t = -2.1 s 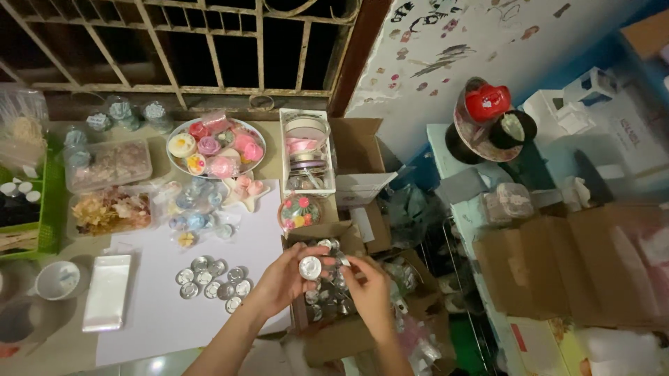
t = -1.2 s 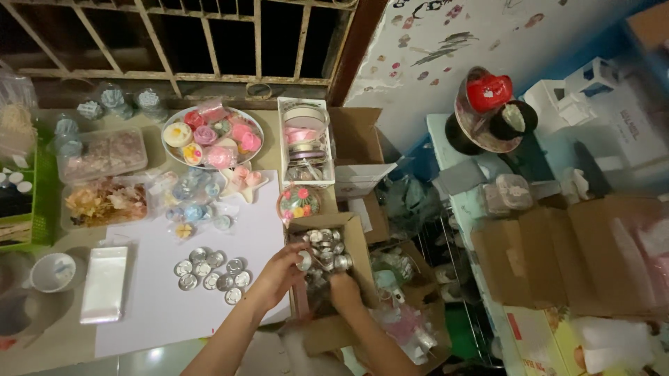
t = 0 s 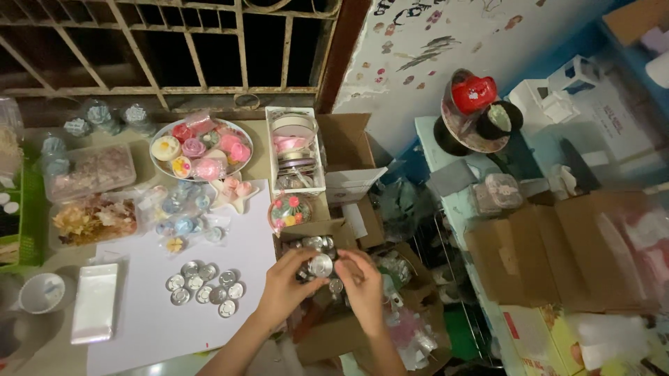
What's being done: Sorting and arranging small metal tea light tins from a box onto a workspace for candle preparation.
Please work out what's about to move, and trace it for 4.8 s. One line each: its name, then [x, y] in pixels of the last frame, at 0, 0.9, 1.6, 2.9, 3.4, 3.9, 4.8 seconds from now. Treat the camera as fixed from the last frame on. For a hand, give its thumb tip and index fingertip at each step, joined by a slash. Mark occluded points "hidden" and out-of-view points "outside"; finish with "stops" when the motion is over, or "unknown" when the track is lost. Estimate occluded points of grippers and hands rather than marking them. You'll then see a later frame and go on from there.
small silver tea light tin: [317, 266] [304, 255] [267, 256] [175, 307] stops
small silver tea light tin: hidden [345, 258] hidden [342, 272] [339, 268] [308, 251] hidden
left hand: [326, 282]/[318, 254] [308, 265]/[304, 239] [259, 258]/[265, 246] [232, 260]/[233, 247] [322, 265]/[337, 267] [294, 245]/[317, 249] [210, 280]/[205, 283]
right hand: [333, 269]/[338, 251] [337, 275]/[346, 243] [335, 264]/[338, 237] [337, 287]/[339, 263] [332, 287]/[339, 253] [352, 266]/[360, 249] [350, 290]/[349, 291]

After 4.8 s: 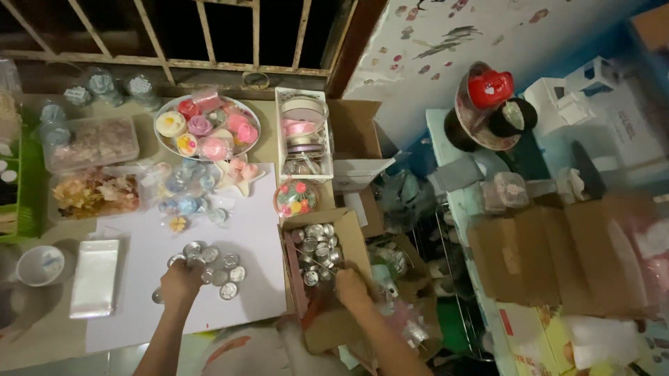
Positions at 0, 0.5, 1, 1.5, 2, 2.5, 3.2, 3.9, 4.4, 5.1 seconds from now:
small silver tea light tin: [159, 296] [159, 296] [159, 296] [159, 296] [159, 296] [159, 296] [159, 296] [155, 278] hidden hidden
small silver tea light tin: hidden hidden hidden hidden [242, 232] [167, 255] [103, 310] [114, 289] [87, 288] [85, 317]
left hand: [199, 264]/[193, 267] [183, 272]/[178, 273] [240, 257]/[240, 248] [328, 281]/[323, 273] [235, 236]/[234, 230] [158, 256]/[165, 253] [85, 311]/[114, 289] [85, 284]/[123, 275] [72, 276]/[90, 275] [98, 295]/[117, 294]
right hand: [341, 283]/[340, 284] [341, 277]/[341, 279] [350, 267]/[353, 256] [336, 282]/[345, 285] [351, 276]/[352, 276] [332, 280]/[336, 273] [253, 272]/[232, 252] [145, 291]/[143, 267] [91, 306]/[84, 274] [87, 305]/[89, 286]

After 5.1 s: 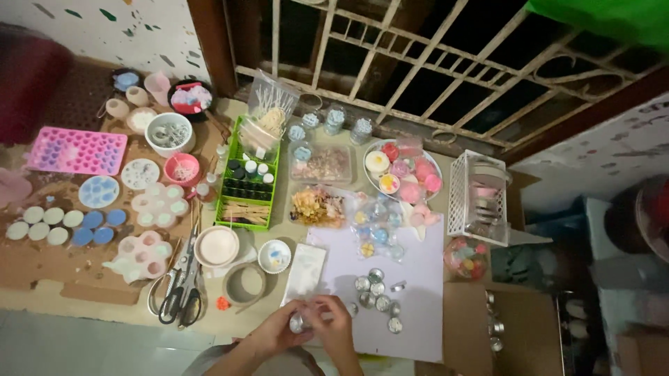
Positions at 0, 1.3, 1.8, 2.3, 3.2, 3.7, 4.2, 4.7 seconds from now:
small silver tea light tin: [298, 323] [259, 342] [288, 327] [297, 329] [283, 325] [293, 315] [301, 300] [311, 297]
small silver tea light tin: hidden hidden hidden hidden hidden [307, 316] [329, 292] [329, 292]
left hand: [301, 303]/[311, 305] [263, 323]/[271, 327] [289, 313]/[298, 311] [300, 313]/[308, 315] [279, 312]/[289, 311] [292, 305]/[304, 306] [294, 293]/[306, 295] [302, 295]/[310, 295]
right hand: [310, 316]/[313, 299] [319, 297]/[329, 285] [335, 305]/[341, 296] [300, 340]/[304, 321] [320, 286]/[325, 264] [297, 327]/[302, 304] [335, 304]/[342, 284] [314, 312]/[321, 293]

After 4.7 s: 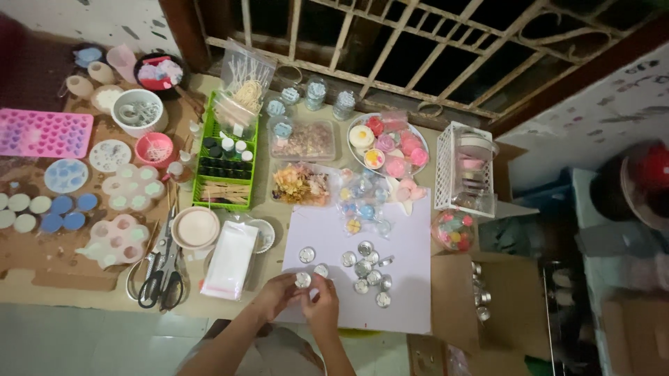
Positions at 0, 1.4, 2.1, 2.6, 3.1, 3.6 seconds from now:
small silver tea light tin: [302, 280] [262, 252] [33, 260] [43, 253] [46, 252] [38, 251]
left hand: [293, 278]/[302, 278] [213, 243]/[225, 251] [18, 261]/[25, 258] [38, 253]/[47, 253] [35, 255]/[45, 251] [31, 258]/[39, 253]
right hand: [305, 294]/[312, 275] [258, 268]/[269, 250] [66, 269]/[82, 258] [57, 254]/[68, 239] [67, 251]/[83, 241] [49, 253]/[71, 239]

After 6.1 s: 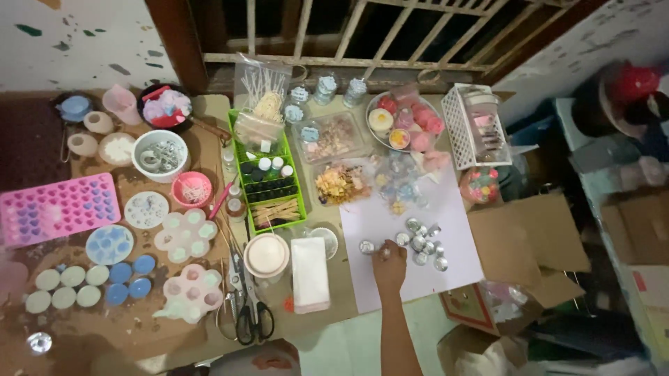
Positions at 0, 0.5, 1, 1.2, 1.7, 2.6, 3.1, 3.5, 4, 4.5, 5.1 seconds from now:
small silver tea light tin: [367, 247] [364, 243] [35, 354] [41, 341] [38, 341] [72, 320] stops
small silver tea light tin: [40, 343] [40, 343] [43, 348] [51, 347] [45, 338] [21, 327] stops
small silver tea light tin: [386, 252] hidden hidden hidden [47, 324] stops
handful of silver tea light tins: hidden hidden hidden hidden hidden [412, 258] [416, 255] [435, 261] [427, 246] [410, 236] hidden
right hand: [376, 254]/[385, 243] [356, 246]/[361, 235] [60, 356]/[50, 333] [66, 350]/[55, 324] [72, 348]/[80, 314] [394, 280]/[405, 277] [407, 256]/[417, 254] [425, 263]/[437, 257] [422, 254]/[432, 244] [410, 243]/[413, 236] [403, 218]/[416, 216]

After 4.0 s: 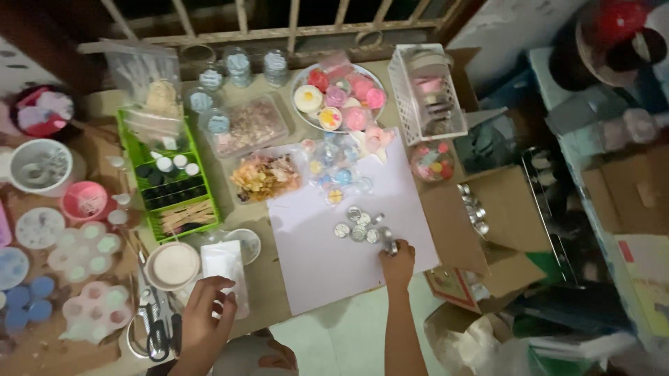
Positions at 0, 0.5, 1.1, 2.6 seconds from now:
handful of silver tea light tins: [390, 244] [373, 233] hidden hidden
left hand: [232, 301]/[232, 288] [142, 324]/[141, 307] [65, 367]/[58, 353] outside
right hand: [384, 253]/[396, 242] [373, 241]/[376, 232] [361, 215]/[379, 211] [19, 207]/[20, 199]

